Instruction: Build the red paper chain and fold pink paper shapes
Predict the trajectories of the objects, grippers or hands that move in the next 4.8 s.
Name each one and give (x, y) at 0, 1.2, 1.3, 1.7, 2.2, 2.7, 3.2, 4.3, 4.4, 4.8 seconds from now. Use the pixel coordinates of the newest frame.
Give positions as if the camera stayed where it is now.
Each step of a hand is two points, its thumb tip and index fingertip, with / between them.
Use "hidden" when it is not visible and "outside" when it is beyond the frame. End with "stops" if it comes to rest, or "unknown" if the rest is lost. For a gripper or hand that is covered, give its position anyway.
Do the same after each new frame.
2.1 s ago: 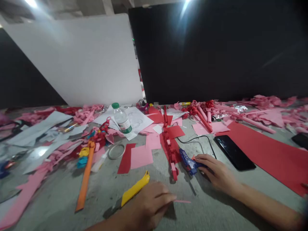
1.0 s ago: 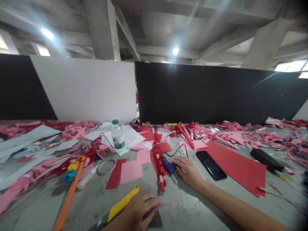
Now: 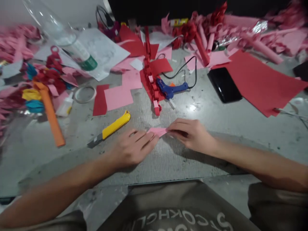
left hand: (151, 143)/(157, 139) (153, 139)/(154, 137) (153, 139)/(154, 137) (155, 138)/(154, 135) (154, 137)/(153, 136) (155, 139)/(157, 137) (155, 138)/(157, 137) (154, 132)/(153, 136) (154, 132)/(152, 136) (154, 131)/(152, 133)

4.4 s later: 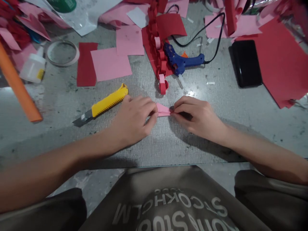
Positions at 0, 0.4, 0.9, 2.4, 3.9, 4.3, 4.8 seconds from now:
folded pink paper piece: (163, 110) (163, 109) (163, 109) (161, 104) (162, 110) (167, 106) (165, 107)
left hand: (156, 113)/(154, 118) (156, 111)/(153, 114) (154, 110)/(153, 113) (155, 104)/(154, 107) (158, 113)/(157, 101) (163, 117)/(161, 106) (163, 114)/(160, 116)
right hand: (175, 113)/(174, 119) (173, 111)/(177, 117) (173, 109)/(178, 113) (176, 108)/(165, 109) (170, 115)/(170, 114) (170, 118)/(176, 120) (167, 120)/(172, 120)

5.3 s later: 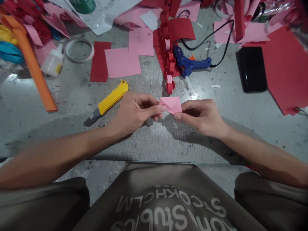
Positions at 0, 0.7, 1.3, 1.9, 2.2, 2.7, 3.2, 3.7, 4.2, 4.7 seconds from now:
folded pink paper piece: (170, 105) (166, 102) (165, 106) (165, 106) (165, 106) (165, 106) (171, 108) (169, 106) (171, 114) (171, 115)
left hand: (170, 108)/(163, 114) (166, 114)/(165, 110) (165, 111)/(159, 119) (165, 110)/(156, 118) (166, 111)/(157, 119) (167, 110)/(158, 120) (174, 116)/(165, 123) (172, 113)/(165, 122) (171, 112)/(163, 122) (171, 116)/(166, 120)
right hand: (172, 119)/(177, 120) (178, 109)/(179, 116) (177, 116)/(177, 117) (178, 116)/(178, 119) (178, 115)/(178, 118) (176, 114)/(182, 122) (176, 117)/(181, 124) (179, 118)/(177, 116) (182, 116)/(181, 119) (178, 115)/(178, 117)

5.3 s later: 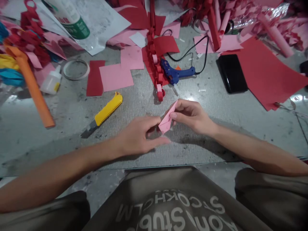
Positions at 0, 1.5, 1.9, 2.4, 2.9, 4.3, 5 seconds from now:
left hand: (169, 139)/(156, 136) (156, 128)/(154, 130) (154, 129)/(154, 134) (159, 127)/(154, 131) (159, 123)/(156, 128) (158, 122)/(155, 126) (160, 119)/(161, 116)
right hand: (170, 118)/(171, 118) (172, 132)/(168, 135) (175, 128)/(170, 130) (172, 123)/(169, 127) (170, 120)/(168, 125) (163, 123)/(164, 122) (166, 120)/(168, 115)

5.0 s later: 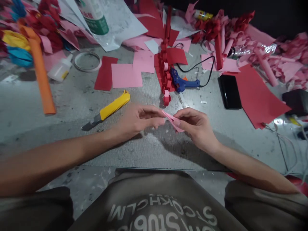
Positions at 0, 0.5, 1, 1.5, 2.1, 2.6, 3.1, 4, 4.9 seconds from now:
folded pink paper piece: (172, 121) (164, 124) stops
left hand: (167, 122)/(167, 120) (166, 121)/(164, 127) (166, 119)/(164, 125) (162, 115)/(159, 117) (161, 118)/(160, 120) (160, 116)/(158, 121) stops
right hand: (172, 124)/(174, 119) (161, 129)/(166, 124) (161, 130)/(160, 135) (161, 132)/(164, 139) (161, 132)/(164, 139) stops

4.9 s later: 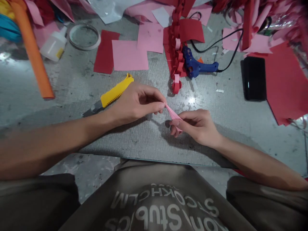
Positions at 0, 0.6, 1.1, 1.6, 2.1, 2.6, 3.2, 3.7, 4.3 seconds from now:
folded pink paper piece: (173, 116) (173, 113) (174, 115) (173, 113) (173, 117) (173, 116) (172, 115) (174, 127) (190, 177)
left hand: (166, 106)/(166, 109) (165, 102)/(165, 106) (169, 109)/(168, 111) (167, 103)/(164, 108) (176, 108)/(165, 116) (174, 105)/(160, 112) (173, 105)/(160, 114) (167, 131)/(156, 136) (166, 161)/(159, 162)
right hand: (171, 122)/(173, 131) (172, 120)/(174, 130) (171, 125)/(172, 131) (170, 121)/(171, 128) (169, 123)/(168, 129) (167, 133)/(169, 133) (169, 126)/(170, 132) (172, 130)/(172, 139) (169, 170)/(179, 168)

